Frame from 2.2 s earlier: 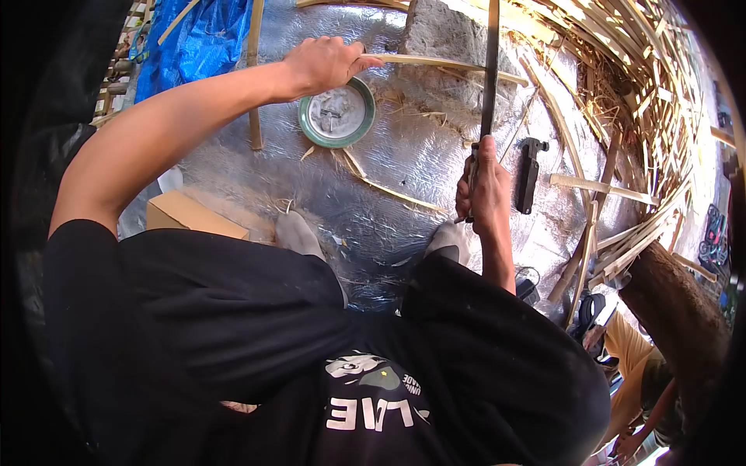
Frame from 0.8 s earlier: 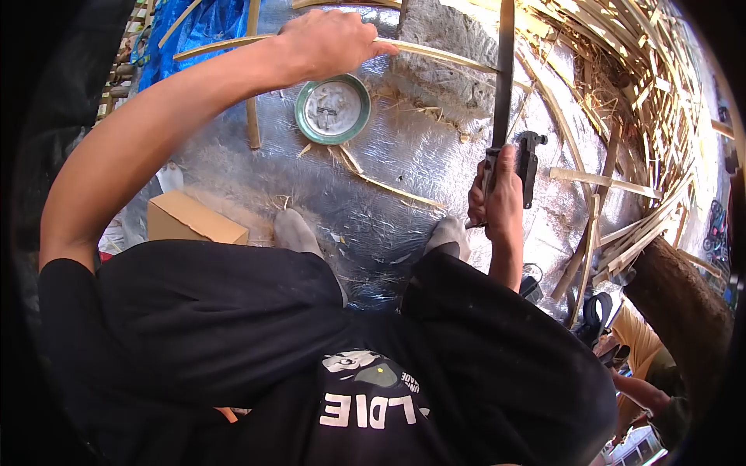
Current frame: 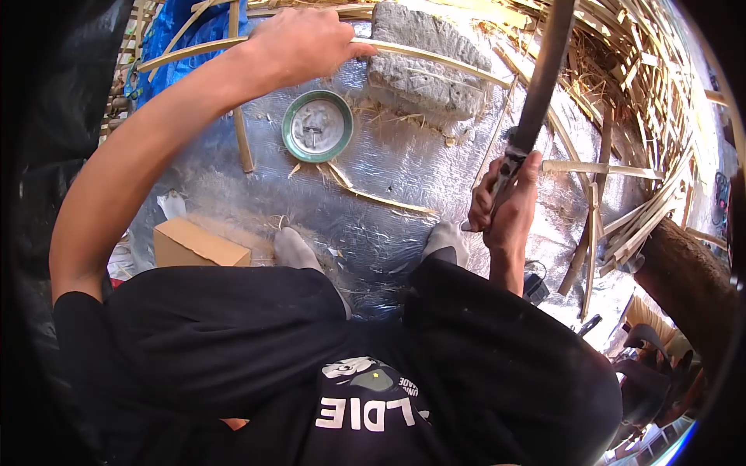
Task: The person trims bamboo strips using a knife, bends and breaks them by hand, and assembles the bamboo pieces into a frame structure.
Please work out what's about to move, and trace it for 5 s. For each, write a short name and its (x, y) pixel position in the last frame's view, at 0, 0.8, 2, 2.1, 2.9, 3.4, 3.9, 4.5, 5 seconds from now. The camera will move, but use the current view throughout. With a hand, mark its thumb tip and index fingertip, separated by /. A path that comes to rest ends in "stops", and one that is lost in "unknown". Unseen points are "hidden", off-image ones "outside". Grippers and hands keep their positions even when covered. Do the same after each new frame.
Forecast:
machete knife: (535, 111) (486, 110) (515, 113) (539, 115) (488, 101) (490, 103) (496, 108) (454, 92) (471, 92)
long bamboo strip: (332, 41) (342, 48) (360, 46) (368, 37) (374, 53) (346, 33) (339, 39) (271, 54) (277, 59)
left hand: (371, 53)/(329, 44) (371, 55)/(333, 49) (384, 57)/(343, 48) (388, 45)/(333, 54) (255, 45)/(236, 67) outside/(282, 32) outside/(280, 47) (189, 37)/(207, 76) (196, 44)/(211, 80)
right hand: (543, 157)/(491, 178) (493, 139)/(467, 172) (531, 152)/(483, 179) (544, 161)/(494, 178) (500, 144)/(461, 172) (504, 143)/(469, 173) (520, 143)/(484, 174) (480, 125)/(445, 170) (489, 125)/(448, 167)

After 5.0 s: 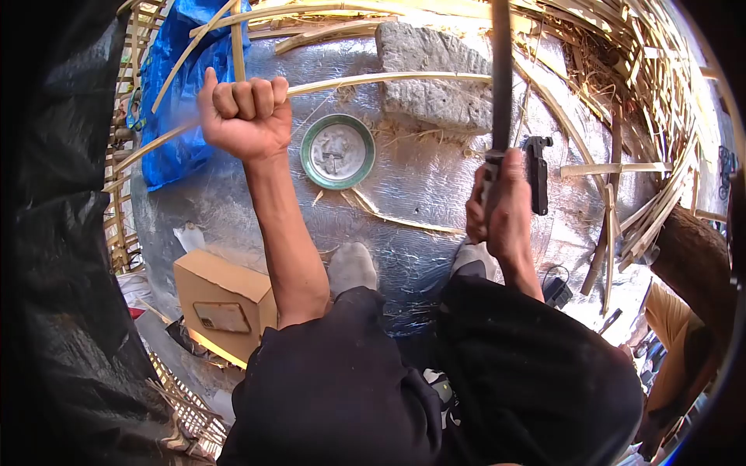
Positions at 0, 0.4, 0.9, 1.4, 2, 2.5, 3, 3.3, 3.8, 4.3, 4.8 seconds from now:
machete knife: (501, 116) (466, 117) (459, 125) (472, 126) (463, 125) (456, 123) (457, 128) (539, 115) (469, 136) (457, 134) (528, 126)
long bamboo strip: (297, 90) (293, 95) (298, 102) (302, 99) (304, 102) (299, 106) (291, 111) (290, 113) (290, 90) (293, 96) (287, 78)
left hand: (206, 77)/(227, 115) (211, 83)/(230, 124) (217, 93)/(234, 131) (215, 93)/(230, 131) (217, 98)/(233, 133) (216, 104)/(232, 137) (210, 103)/(225, 139) (208, 109)/(226, 145) (165, 100)/(207, 113) (186, 83)/(209, 124) (180, 48)/(201, 103)
right hand: (521, 150)/(482, 193) (486, 149)/(459, 193) (477, 149)/(451, 195) (482, 147)/(458, 185) (484, 144)/(463, 184) (470, 144)/(456, 193) (473, 147)/(459, 196) (556, 138)/(503, 179) (484, 172)/(466, 217) (473, 157)/(454, 207) (543, 157)/(488, 194)

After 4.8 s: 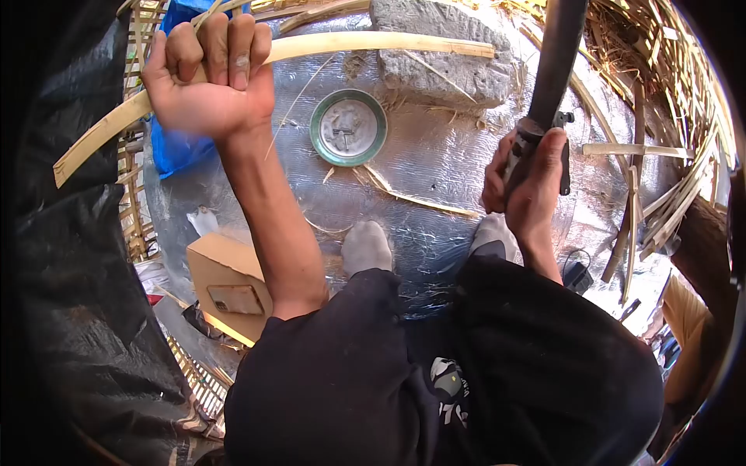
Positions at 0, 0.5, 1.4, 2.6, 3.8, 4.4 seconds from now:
machete knife: (548, 93) (458, 94) (454, 102) (549, 82) (442, 82) (446, 77)
long bamboo strip: (277, 49) (283, 12) hidden (283, 0) (267, 54) (238, 13)
left hand: (163, 33)/(189, 84) outside/(217, 16) unknown
right hand: (566, 128)/(507, 168) (480, 128)/(463, 178) (473, 133)/(455, 182) (529, 136)/(526, 171) (453, 121)/(446, 168) (465, 120)/(455, 170)

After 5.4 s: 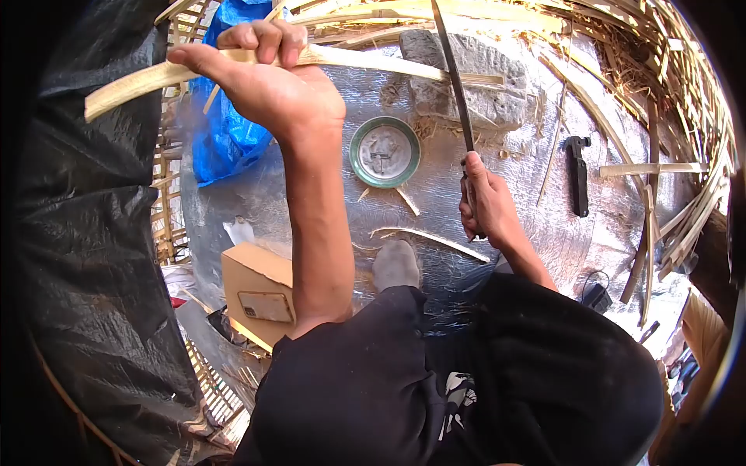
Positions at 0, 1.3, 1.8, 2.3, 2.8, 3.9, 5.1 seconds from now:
machete knife: (463, 114) (472, 115) (473, 110) (474, 111) (472, 113) (576, 119) (551, 130)
long bamboo strip: (303, 55) (353, 35) (321, 33) (338, 16) (329, 136) (348, 198) (327, 214)
short bamboo piece: hidden hidden hidden (483, 80) (483, 80) (483, 80) (524, 165)
left hand: (170, 61)/(245, 53) (198, 18)/(286, 46) (209, 16)/outside outside (339, 49)/(359, 67) (349, 166)/(355, 177) (292, 94)/(263, 102)
right hand: (474, 154)/(467, 194) (483, 154)/(483, 194) (484, 149)/(483, 189) (486, 148)/(484, 187) (484, 148)/(482, 188) (566, 171)/(559, 198) (543, 180)/(552, 172)

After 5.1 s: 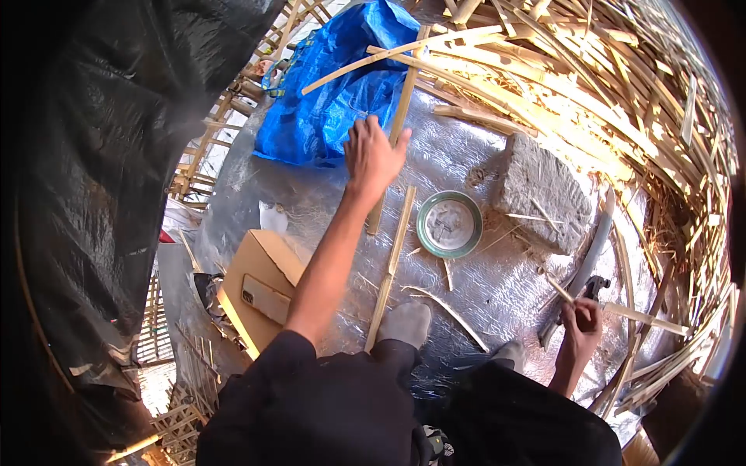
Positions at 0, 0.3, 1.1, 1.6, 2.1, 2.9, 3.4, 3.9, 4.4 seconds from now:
short bamboo piece: (561, 290) (569, 305) hidden (675, 114) (613, 212) (580, 232) (562, 274) hidden hidden
crossed bamboo frame: (408, 87) (413, 84) outside (620, 198) (580, 272) (557, 273) (508, 242) (296, 163) (227, 179)
left hand: (406, 135)/(376, 124) (417, 105)/(401, 99) (355, 152)/(373, 159) (516, 271)/(516, 277) (519, 304)/(514, 308) (507, 303)/(503, 310) (466, 273)/(467, 282) (296, 184)/(312, 187) (234, 214)/(251, 214)

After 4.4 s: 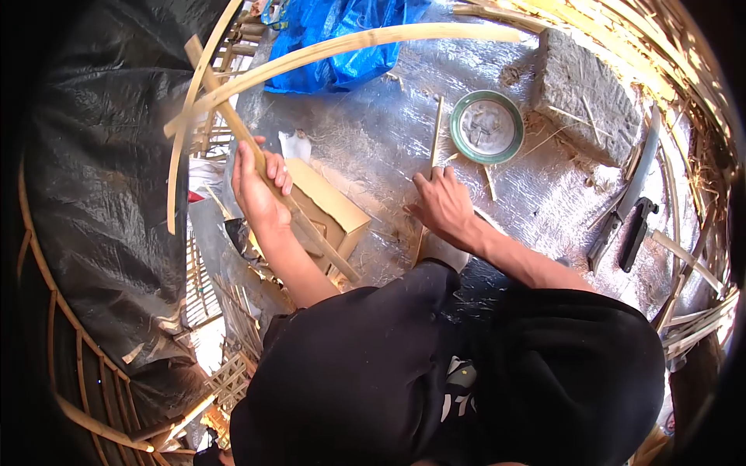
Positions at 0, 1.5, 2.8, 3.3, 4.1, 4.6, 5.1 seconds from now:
crossed bamboo frame: (227, 111) (421, 70) stops
left hand: (241, 143)/(260, 139) (661, 162)/(660, 131) (686, 270)/(692, 251) (667, 295)/(676, 281) (662, 267)/(671, 256) (662, 292)/(666, 286) (652, 260)/(663, 258)

